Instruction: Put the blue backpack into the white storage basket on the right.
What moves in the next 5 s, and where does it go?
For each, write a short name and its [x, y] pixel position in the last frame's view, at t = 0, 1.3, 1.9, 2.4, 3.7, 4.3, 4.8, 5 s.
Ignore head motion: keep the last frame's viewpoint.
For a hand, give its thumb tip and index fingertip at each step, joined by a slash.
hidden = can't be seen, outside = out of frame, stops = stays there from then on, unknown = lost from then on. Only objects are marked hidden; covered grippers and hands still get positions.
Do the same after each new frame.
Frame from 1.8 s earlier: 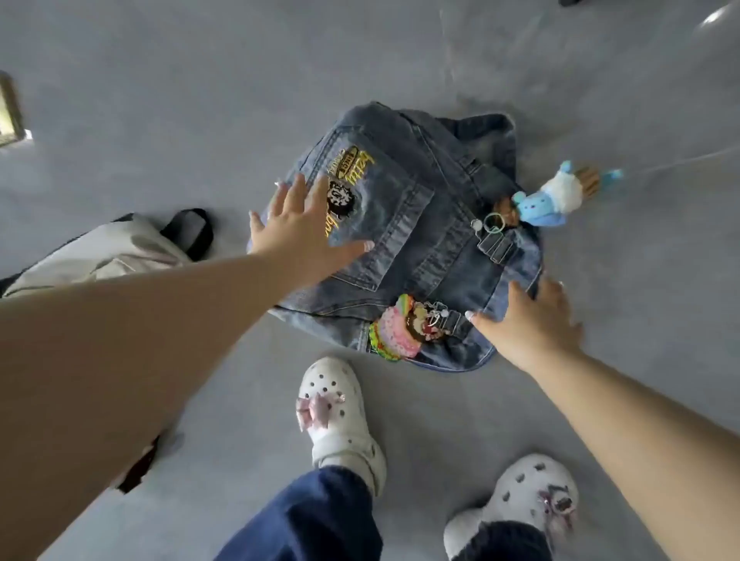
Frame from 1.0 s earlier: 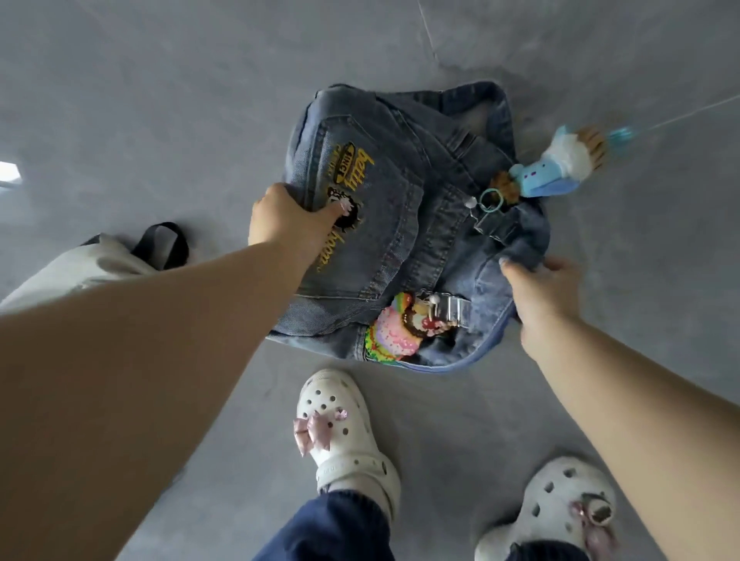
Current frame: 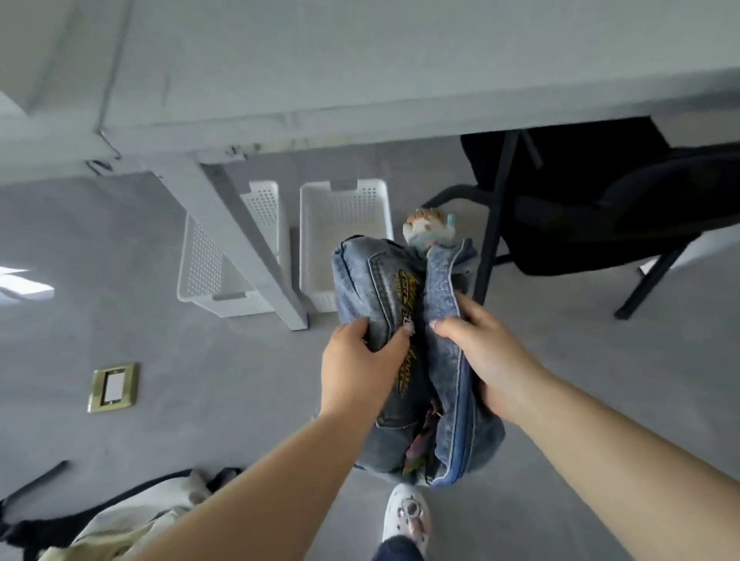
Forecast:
blue denim backpack: [414, 356] [347, 244] [347, 256] [345, 254] [329, 257] [327, 244] [325, 251] [323, 251]
left hand: [406, 321]/[385, 350] [321, 236]/[314, 214] [353, 255]/[353, 262] [318, 231]/[323, 232] [307, 231]/[311, 238] [290, 198]/[297, 197] [298, 221]/[307, 226] [295, 222]/[303, 228]
right hand: [427, 318]/[416, 288] [358, 199]/[347, 186] [350, 212]/[340, 199] [374, 287]/[370, 275] [347, 251]/[342, 246] [370, 263]/[368, 250] [356, 233]/[352, 205] [367, 237]/[366, 233]

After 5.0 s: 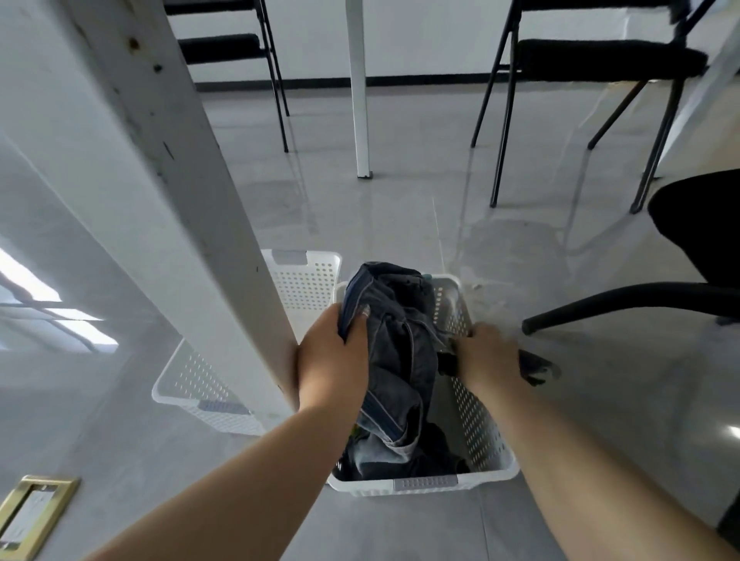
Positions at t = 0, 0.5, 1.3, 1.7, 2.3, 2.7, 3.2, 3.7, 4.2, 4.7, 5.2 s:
blue denim backpack: [395, 370] [400, 369] [402, 380] [414, 352] [470, 353] [477, 336] stops
white perforated storage basket: [428, 387] [428, 387] [428, 387] [428, 387] [428, 387] [428, 387] [419, 380] [410, 342] [406, 342] [420, 359] [420, 359]
left hand: [355, 307]/[367, 321] [359, 312]/[368, 329] [379, 334]/[379, 374] [409, 343]/[364, 307] [503, 406]/[496, 344] [448, 516]/[445, 425] [383, 487]/[402, 478] [368, 414]/[378, 399] [370, 428]/[376, 410] [408, 497]/[407, 433] unknown
right hand: [466, 355]/[463, 349] [449, 282]/[448, 275] [401, 313]/[399, 337] [425, 245]/[419, 252] [543, 280]/[538, 293] [515, 387]/[496, 356] [488, 531]/[459, 495] [437, 452]/[433, 433] [448, 469]/[432, 446] [451, 476]/[427, 437] unknown

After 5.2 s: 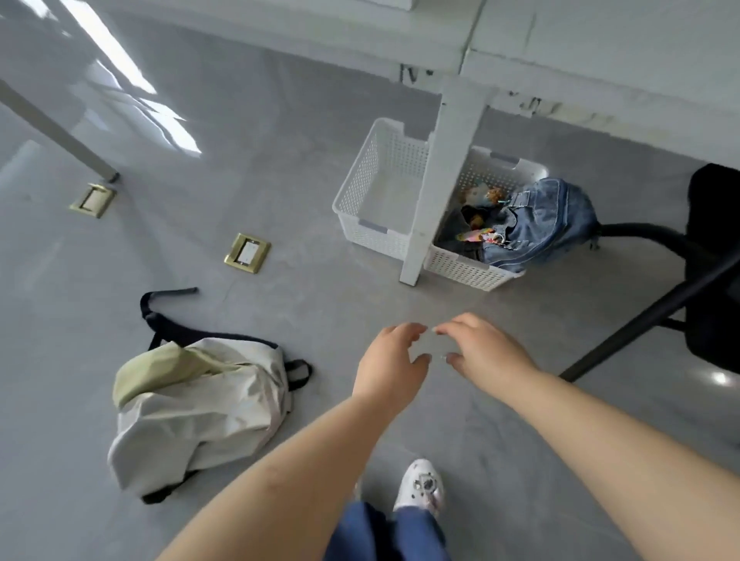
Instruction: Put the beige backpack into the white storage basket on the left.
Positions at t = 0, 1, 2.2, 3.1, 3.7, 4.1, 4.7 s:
beige backpack: [202, 407] [202, 407] [190, 416] [174, 328] [180, 219] [223, 184] [251, 123]
left hand: [426, 351]/[423, 322] [28, 481]/[36, 458] [122, 432]/[122, 439] [113, 285]/[154, 256] [174, 164]/[163, 184] [193, 151]/[200, 159] [233, 86]/[238, 87]
right hand: [444, 350]/[433, 323] [175, 474]/[194, 445] [239, 408]/[249, 401] [195, 277]/[190, 280] [155, 189]/[169, 177] [227, 193]/[249, 170] [264, 165]/[285, 128]

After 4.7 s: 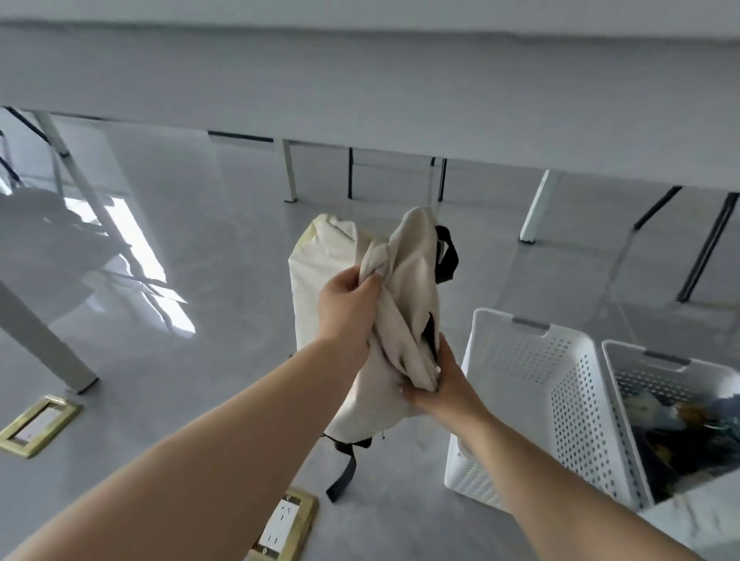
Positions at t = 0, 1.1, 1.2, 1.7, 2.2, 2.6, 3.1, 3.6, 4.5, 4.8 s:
beige backpack: [370, 318] [591, 378] [577, 384] [557, 383] [542, 388] [509, 403] [484, 393] [465, 386] [444, 378] [441, 382]
left hand: [382, 270]/[389, 271] [555, 346]/[578, 342] [547, 354]/[570, 349] [505, 378]/[513, 382] [490, 363]/[490, 357] [450, 366]/[445, 378] [427, 363]/[425, 379] [418, 363]/[422, 367] [403, 366]/[409, 368] [392, 361]/[399, 364]
right hand: [394, 385]/[421, 326] [628, 421]/[644, 392] [624, 419]/[633, 398] [576, 444]/[589, 412] [534, 485]/[538, 449] [498, 457]/[510, 423] [554, 388]/[570, 376] [495, 380]/[509, 369] [481, 359]/[498, 346] [483, 389]/[511, 370]

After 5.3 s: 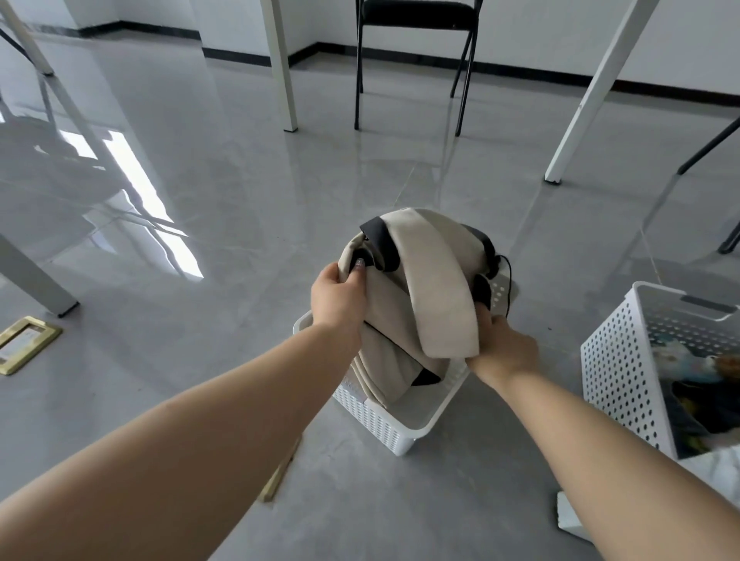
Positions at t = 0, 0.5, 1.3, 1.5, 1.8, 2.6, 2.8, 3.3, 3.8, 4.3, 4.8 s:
beige backpack: [416, 301] [396, 302] [391, 303] [388, 298] [401, 309] [461, 368] [476, 383] [526, 374] [517, 364] [539, 362] [504, 360]
left hand: [361, 261]/[367, 269] [335, 263]/[336, 275] [329, 258]/[330, 268] [330, 259]/[331, 270] [349, 261]/[348, 276] [452, 317]/[450, 320] [420, 333]/[400, 285] [421, 369]/[420, 356] [429, 396]/[422, 383] [482, 252]/[483, 251] [441, 286]/[445, 269]
right hand: [475, 343]/[477, 310] [502, 304]/[504, 294] [453, 333]/[461, 329] [441, 309]/[449, 292] [450, 316]/[458, 298] [506, 487]/[501, 410] [517, 445]/[572, 351] [644, 358]/[646, 343] [630, 324]/[630, 307] [700, 311]/[696, 287] [581, 393]/[587, 346]

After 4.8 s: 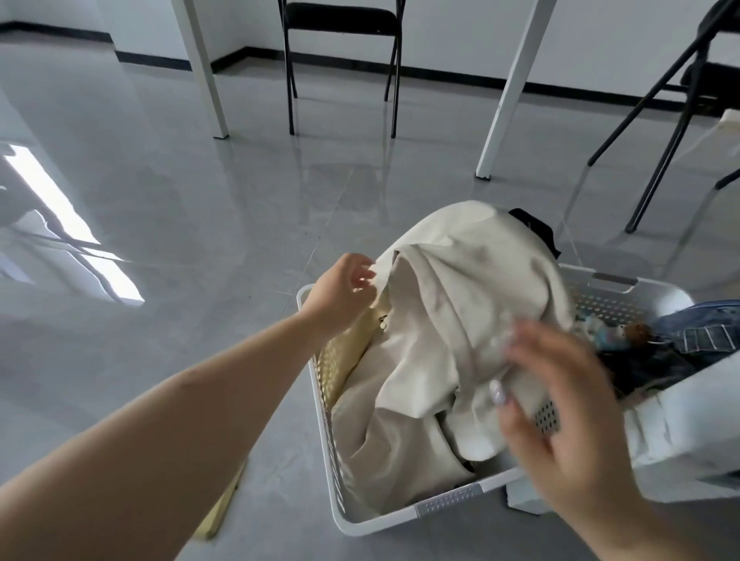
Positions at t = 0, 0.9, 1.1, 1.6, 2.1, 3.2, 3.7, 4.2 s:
beige backpack: [439, 353] [329, 405] [317, 407] [304, 414] [298, 422] [410, 392] [410, 384] [410, 384]
white perforated storage basket: [434, 399] [434, 399] [434, 399] [434, 399] [434, 399] [434, 399] [434, 399] [396, 375]
left hand: [370, 286]/[374, 269] [270, 344]/[262, 323] [246, 355]/[246, 331] [217, 365]/[221, 339] [212, 352]/[217, 335] [431, 333]/[429, 318] [348, 552]/[360, 505] [352, 454]/[365, 453]
right hand: [491, 378]/[494, 331] [319, 329]/[316, 343] [371, 282]/[352, 264] [338, 297]/[338, 297] [414, 370]/[406, 373] [481, 314]/[492, 346] outside/[390, 536] [432, 460]/[410, 451]

